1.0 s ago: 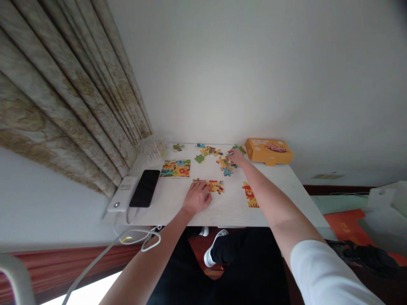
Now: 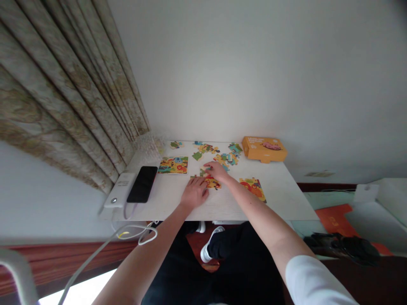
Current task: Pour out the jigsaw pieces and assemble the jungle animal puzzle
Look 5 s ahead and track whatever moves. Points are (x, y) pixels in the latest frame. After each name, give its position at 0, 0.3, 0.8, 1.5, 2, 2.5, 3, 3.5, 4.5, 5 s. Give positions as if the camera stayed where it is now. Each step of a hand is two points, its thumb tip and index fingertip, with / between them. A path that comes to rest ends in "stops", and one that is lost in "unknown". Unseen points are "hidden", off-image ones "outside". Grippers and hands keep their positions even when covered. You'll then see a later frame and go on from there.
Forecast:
yellow jigsaw piece: hidden hidden (216, 150) (216, 150) (216, 150) (214, 158) (231, 183) (235, 182) (234, 183) (231, 182)
left hand: (206, 189)/(208, 185) (207, 189)/(209, 185) (206, 188)/(209, 183) (213, 162)/(215, 157) (217, 161)/(214, 153) (215, 167)/(210, 155) (230, 189)/(230, 175) (234, 187)/(232, 176) (228, 190)/(231, 180) (217, 187)/(218, 178)
right hand: (206, 171)/(202, 167) (207, 170)/(204, 167) (214, 188)/(212, 183) (214, 186)/(212, 182) (214, 186)/(213, 182) (222, 184)/(219, 182) (249, 186)/(246, 180) (248, 186)/(246, 180) (248, 186)/(246, 180) (237, 188)/(234, 181)

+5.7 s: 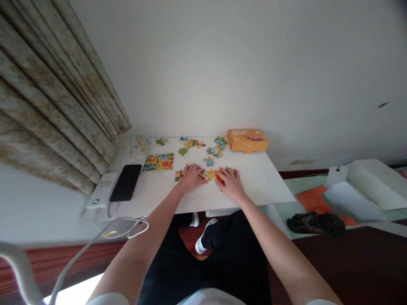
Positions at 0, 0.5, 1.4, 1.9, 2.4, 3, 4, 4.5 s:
yellow jigsaw piece with dark markings: hidden hidden (201, 144) (201, 144) (201, 144) (200, 144) (211, 190) (203, 182)
left hand: (206, 181)/(205, 172) (195, 180)/(199, 173) (196, 173)/(200, 168) (197, 174)/(200, 168) (197, 173)/(199, 168) (195, 171)/(195, 167) (211, 195)/(215, 186) (205, 184)/(207, 178)
right hand: (217, 180)/(215, 173) (217, 180)/(214, 173) (220, 186)/(217, 179) (221, 184)/(219, 177) (214, 164)/(214, 162) (199, 146)/(201, 141) (212, 185)/(210, 182) (224, 179)/(223, 173)

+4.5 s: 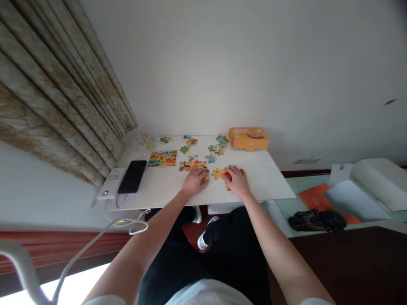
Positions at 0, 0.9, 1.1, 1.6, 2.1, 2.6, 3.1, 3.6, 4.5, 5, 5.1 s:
right hand: (225, 175)/(224, 170) (224, 175)/(224, 170) (224, 175)/(224, 170) (224, 175)/(224, 170) (216, 180)/(213, 171) (213, 179)/(211, 169) (212, 166)/(215, 168) (212, 165)/(214, 168) (210, 166)/(213, 168) (210, 166)/(212, 167) (213, 165)/(214, 166)

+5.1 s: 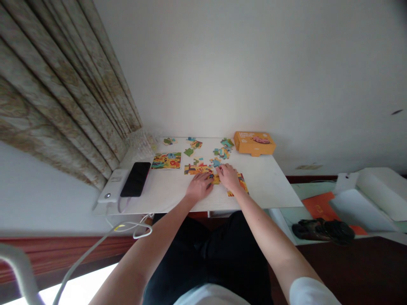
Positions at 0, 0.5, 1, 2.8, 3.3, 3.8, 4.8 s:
blue and yellow jigsaw piece: hidden hidden (226, 153) (226, 153) (236, 154) (221, 178) (193, 182)
left hand: (211, 184)/(214, 181) (212, 185)/(216, 181) (211, 186)/(215, 180) (189, 176)/(192, 169) (189, 176)/(192, 169) (201, 184)/(201, 174) (197, 183)/(191, 174)
right hand: (218, 169)/(219, 170) (234, 182)/(233, 175) (234, 183)/(234, 176) (220, 153)/(224, 151) (233, 153)/(235, 151) (221, 181)/(224, 174) (224, 176)/(223, 172)

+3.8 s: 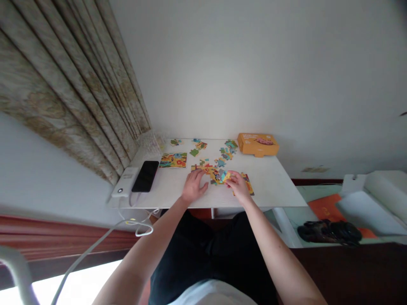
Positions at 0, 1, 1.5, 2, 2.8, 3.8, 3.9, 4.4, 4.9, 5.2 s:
blue and yellow jigsaw piece: (225, 176) (199, 181) (206, 181) (206, 181) (205, 179) (196, 180) stops
left hand: (206, 182)/(206, 173) (202, 181)/(196, 172) (208, 179)/(201, 173) (206, 186)/(206, 175) (206, 183)/(207, 176) (197, 183)/(198, 177) stops
right hand: (225, 180)/(227, 173) (227, 175)/(227, 171) (227, 176)/(227, 172) (227, 176)/(226, 172) (227, 176)/(227, 172) (227, 176)/(227, 172) (227, 176)/(227, 172) (227, 176)/(227, 172) (227, 176)/(226, 172) (227, 161)/(228, 158)

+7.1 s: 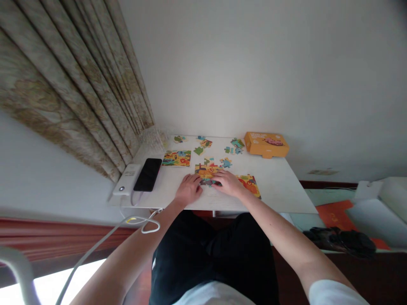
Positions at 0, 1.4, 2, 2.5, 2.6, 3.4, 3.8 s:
green and teal jigsaw piece: (237, 143) (237, 143) (237, 143) (237, 143) (237, 143) (240, 140) (238, 166)
left hand: (198, 187)/(204, 181) (218, 191)/(221, 180) (221, 192)/(222, 180) (231, 167)/(233, 159) (237, 158)/(239, 151) (243, 143)/(239, 134) (239, 172)/(239, 161)
right hand: (212, 185)/(210, 182) (238, 182)/(237, 176) (236, 182)/(235, 173) (258, 172)/(255, 169) stops

